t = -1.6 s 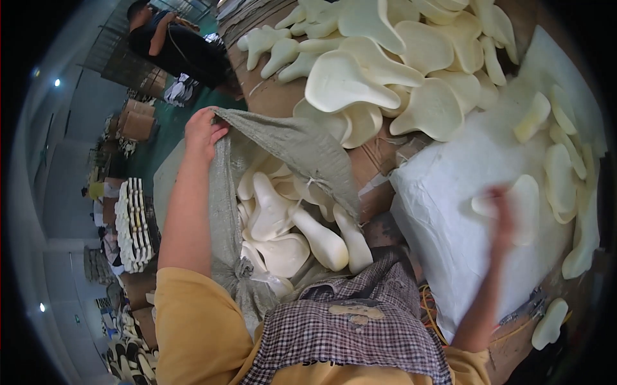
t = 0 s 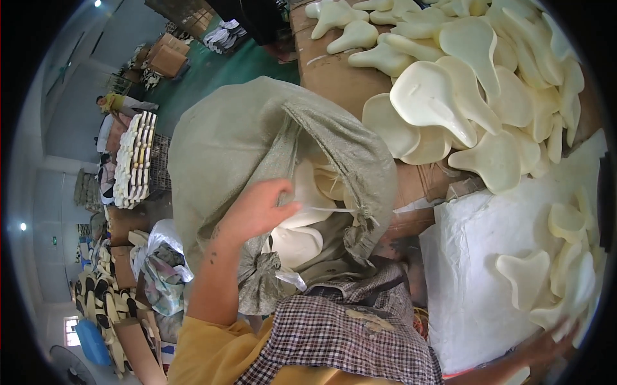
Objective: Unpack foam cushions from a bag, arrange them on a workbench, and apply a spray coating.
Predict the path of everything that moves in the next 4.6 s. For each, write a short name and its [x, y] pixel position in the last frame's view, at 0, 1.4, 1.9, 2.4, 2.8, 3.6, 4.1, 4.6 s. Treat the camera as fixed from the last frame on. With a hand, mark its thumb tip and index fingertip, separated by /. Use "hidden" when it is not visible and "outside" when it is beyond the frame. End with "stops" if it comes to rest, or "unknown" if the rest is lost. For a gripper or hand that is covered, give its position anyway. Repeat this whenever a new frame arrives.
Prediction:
grey-green woven sack: [265, 173] [300, 174] [271, 183] [261, 191] [246, 195] [256, 199] [259, 189] [274, 194]
cream foam saddle cushion: [294, 245] [304, 241] [404, 264] hidden hidden hidden hidden hidden
cream foam saddle cushion: hidden hidden hidden [298, 218] [253, 264] hidden hidden hidden
cream foam saddle cushion: hidden hidden hidden hidden hidden [259, 244] [259, 244] [279, 263]
left hand: [290, 213]/[281, 194] [185, 252]/[189, 239] [209, 231]/[216, 218] [150, 245]/[155, 232] [154, 237]/[156, 226] [169, 244]/[170, 235] [169, 238]/[171, 229] [176, 225]/[179, 213]

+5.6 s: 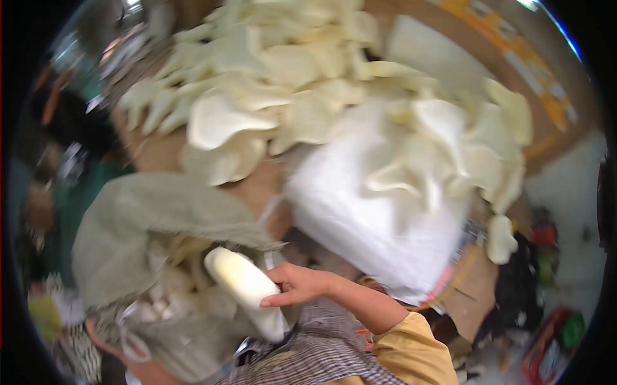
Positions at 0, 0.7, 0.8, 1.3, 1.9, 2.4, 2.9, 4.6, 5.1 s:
grey-green woven sack: [159, 260] [132, 257] [119, 260] [129, 273] [137, 282] [108, 267] [126, 266] [163, 257] [135, 290]
cream foam saddle cushion: hidden hidden hidden hidden hidden [240, 223] [226, 266] hidden hidden
left hand: [98, 317]/[99, 298] [96, 298]/[93, 292] [86, 303]/[83, 297] [96, 337]/[90, 333] [102, 346]/[92, 326] [85, 283]/[85, 268] [130, 294]/[130, 288] [142, 293]/[144, 289] [123, 367]/[114, 355]
right hand: [272, 296]/[270, 283] [179, 258]/[168, 250] [168, 256]/[156, 248] [192, 242]/[176, 234] [282, 255]/[264, 247] [231, 255]/[217, 247] [231, 275]/[207, 257] [344, 117]/[338, 85] [215, 224]/[216, 213]

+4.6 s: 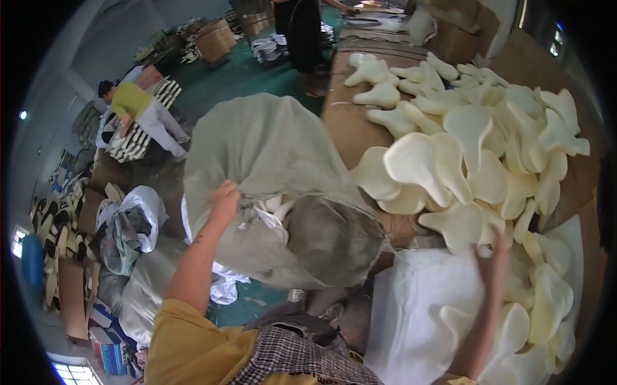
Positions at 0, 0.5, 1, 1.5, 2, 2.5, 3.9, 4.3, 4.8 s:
grey-green woven sack: [275, 193] [232, 185] [140, 318] [265, 238] [257, 196] [278, 211] [284, 234] [278, 222] [282, 224]
left hand: [233, 192]/[237, 191] [157, 208]/[164, 196] unknown
right hand: [474, 249]/[493, 225] [329, 215]/[336, 209] [434, 218]/[428, 181] [429, 199]/[426, 193] [360, 215]/[370, 202] [259, 227]/[263, 229] outside outside [310, 296]/[318, 289]

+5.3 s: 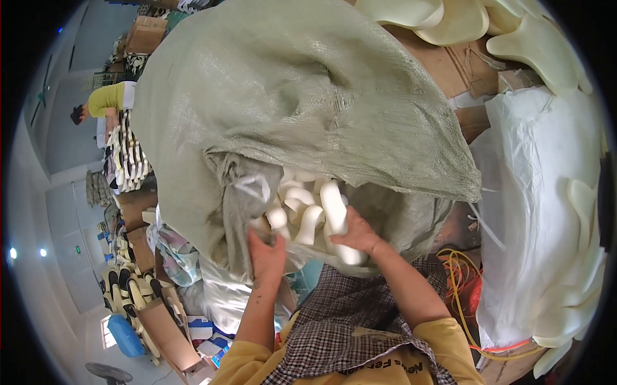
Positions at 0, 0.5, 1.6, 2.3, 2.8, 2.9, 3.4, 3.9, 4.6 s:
grey-green woven sack: [289, 130] [283, 117] [284, 148] [284, 133] [289, 130] [291, 130] [295, 132] [318, 128] hidden
bunch of foam saddle cushions: [308, 217] [303, 212] [299, 253] [288, 235] [280, 235] [285, 230] [291, 229] [316, 239] [491, 314]
left hand: [278, 235]/[246, 223] [250, 228]/[234, 224] [188, 257]/[181, 246] [214, 225]/[204, 216] [217, 215]/[208, 209] [217, 216]/[208, 211] [216, 219]/[212, 214] [224, 229]/[225, 220] [247, 281]/[263, 242]
right hand: [330, 241]/[339, 213] [318, 223]/[325, 184] [303, 244]/[291, 214] [310, 237]/[288, 219] [313, 239]/[288, 231] [309, 242]/[286, 235] [289, 239]/[277, 228] [297, 257]/[287, 241] [410, 365]/[421, 346]

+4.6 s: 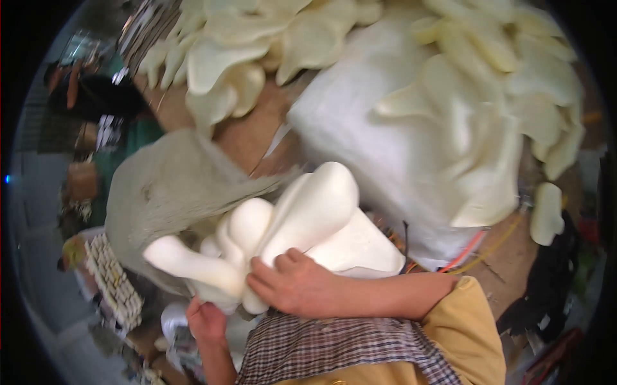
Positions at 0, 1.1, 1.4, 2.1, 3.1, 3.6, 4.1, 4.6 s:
bunch of foam saddle cushions: [284, 236] [462, 104] [456, 108] [445, 143] [490, 129] stops
cream foam saddle cushion: hidden [584, 162] hidden [588, 196] [594, 147] [589, 158] hidden hidden
stack of foam saddle cushions: hidden hidden hidden [370, 118] [325, 5] [517, 16] stops
cream foam saddle cushion: hidden hidden hidden hidden hidden hidden [353, 211] [336, 210]
left hand: [201, 296]/[204, 276] outside/[471, 2] [323, 55]/[340, 55] [312, 117]/[328, 123] [218, 24]/[255, 18] [391, 122]/[389, 118] [272, 221]/[265, 209] [287, 182]/[282, 164]

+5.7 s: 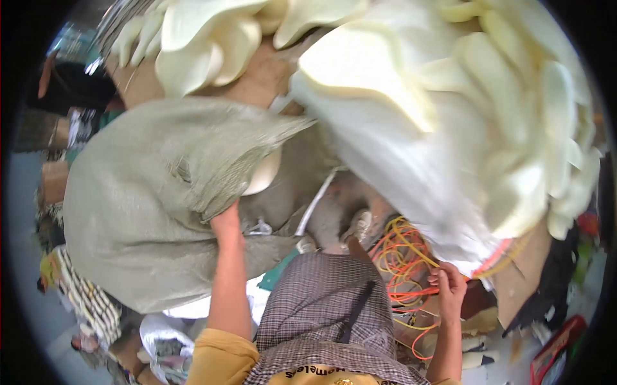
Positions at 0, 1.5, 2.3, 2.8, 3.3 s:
cream foam saddle cushion: [262, 173] outside outside hidden hidden
left hand: [234, 196]/[221, 190] [439, 0]/outside outside unknown

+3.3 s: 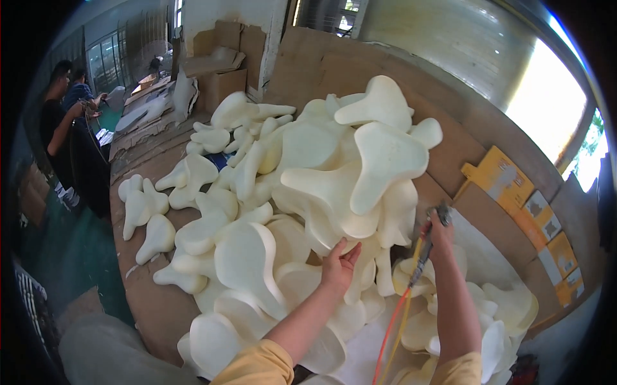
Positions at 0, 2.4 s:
left hand: [343, 240]/[342, 237] outside/[282, 382]

